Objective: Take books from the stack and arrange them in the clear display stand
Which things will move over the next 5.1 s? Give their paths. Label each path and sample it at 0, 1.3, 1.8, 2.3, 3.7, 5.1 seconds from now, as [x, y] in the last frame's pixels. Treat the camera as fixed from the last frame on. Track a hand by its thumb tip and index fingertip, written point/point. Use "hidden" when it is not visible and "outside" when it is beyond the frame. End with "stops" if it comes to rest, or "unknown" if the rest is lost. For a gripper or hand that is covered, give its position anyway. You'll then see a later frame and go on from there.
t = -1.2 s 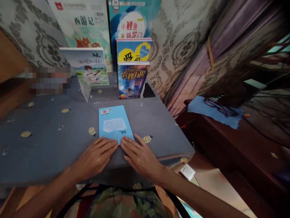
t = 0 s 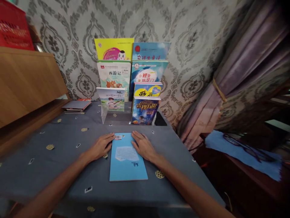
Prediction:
light blue book with a girl on the cover: [127, 155] [133, 187] [126, 132] [122, 124] [125, 124] [122, 123]
left hand: [111, 143]/[117, 137] [113, 189]/[123, 168] [110, 130]/[116, 127] [115, 124]/[117, 122] [117, 126]/[119, 124] [108, 124]/[111, 122]

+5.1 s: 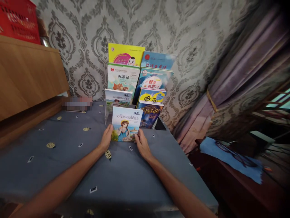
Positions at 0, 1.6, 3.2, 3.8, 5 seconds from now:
light blue book with a girl on the cover: [126, 125] [125, 124] [119, 91] [119, 93] [120, 99]
left hand: [113, 124]/[114, 123] [113, 123]/[118, 124] [109, 91]/[108, 97] [109, 93]/[108, 95] [109, 95]/[108, 96]
right hand: [135, 134]/[133, 128] [134, 134]/[132, 128] [128, 100]/[126, 97] [129, 102]/[127, 99] [128, 105]/[128, 99]

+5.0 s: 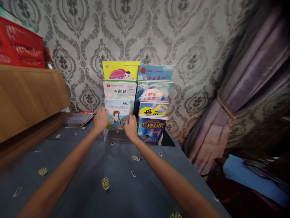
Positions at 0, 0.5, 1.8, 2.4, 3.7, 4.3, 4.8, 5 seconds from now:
thin gray notebook: [77, 118] [77, 118] [77, 118] [80, 117] hidden [94, 167] [95, 170] [99, 171]
left hand: [106, 110]/[106, 112] [106, 111]/[106, 112] [91, 128]/[89, 123] [86, 125]/[85, 120] unknown
right hand: [128, 120]/[127, 113] [128, 120]/[127, 113] [120, 151]/[114, 144] [119, 152]/[113, 148] [118, 153]/[113, 151] [118, 151]/[112, 149] [111, 162]/[107, 159] [115, 163]/[110, 160]

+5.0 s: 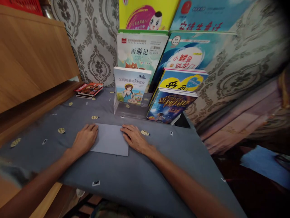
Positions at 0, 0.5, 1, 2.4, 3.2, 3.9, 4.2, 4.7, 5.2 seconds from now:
thin gray notebook: [110, 139] [133, 143] [131, 143] [132, 143] [132, 143] [132, 143] [131, 142] [143, 136] [136, 148]
left hand: [97, 130]/[97, 128] [122, 133]/[121, 132] [120, 133]/[123, 129] [107, 147]/[115, 145] [155, 164]/[157, 157] [126, 160]/[144, 154] [123, 157]/[139, 155] [134, 120]/[131, 121] [125, 133]/[126, 129]
right hand: [124, 134]/[119, 131] [141, 137]/[136, 133] [131, 144]/[129, 133] [148, 143]/[144, 134] [157, 133]/[149, 129] [151, 139]/[145, 135] [153, 138]/[148, 141] [172, 137]/[153, 142] [157, 137]/[152, 136]

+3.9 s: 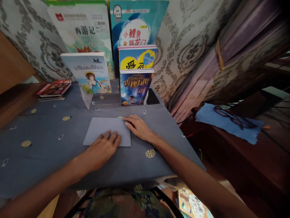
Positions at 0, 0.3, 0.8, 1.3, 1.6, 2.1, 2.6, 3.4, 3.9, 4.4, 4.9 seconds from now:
thin gray notebook: [108, 131] [107, 131] [109, 121] [113, 134] stops
left hand: [106, 148]/[121, 137] [101, 147]/[117, 140] [95, 109]/[96, 110] [100, 124]/[101, 121] [104, 121]/[108, 117] [104, 120]/[108, 116] [101, 132]/[106, 127] [129, 150]/[133, 144] [132, 154]/[134, 143] [125, 138]/[130, 132] [121, 120]/[125, 116]
right hand: [124, 122]/[121, 121] [124, 121]/[123, 125] [134, 114]/[123, 124] [130, 119]/[127, 119] [114, 128]/[109, 126] [123, 124]/[120, 117] [125, 123]/[122, 117] [125, 118]/[121, 116] [125, 117]/[121, 115] [129, 113]/[124, 111] [129, 116]/[123, 112]

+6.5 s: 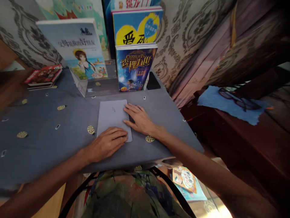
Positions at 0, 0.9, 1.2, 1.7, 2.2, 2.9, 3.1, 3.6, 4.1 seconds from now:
thin gray notebook: [114, 120] [102, 115] [101, 112] [102, 112] [102, 112] [108, 112] stops
left hand: [124, 142]/[130, 140] [109, 120]/[105, 118] [117, 116]/[114, 115] [115, 111]/[115, 113] [113, 111]/[115, 113] [103, 108]/[100, 109] [103, 108]/[100, 109] [118, 128]/[119, 122] [117, 126]/[118, 124]
right hand: [124, 120]/[122, 110] [109, 148]/[102, 139] [128, 98]/[123, 101] [132, 95]/[127, 95] [130, 99]/[124, 97] [119, 104]/[115, 99] [117, 112]/[115, 103] [122, 131]/[116, 114] [122, 131]/[117, 116]

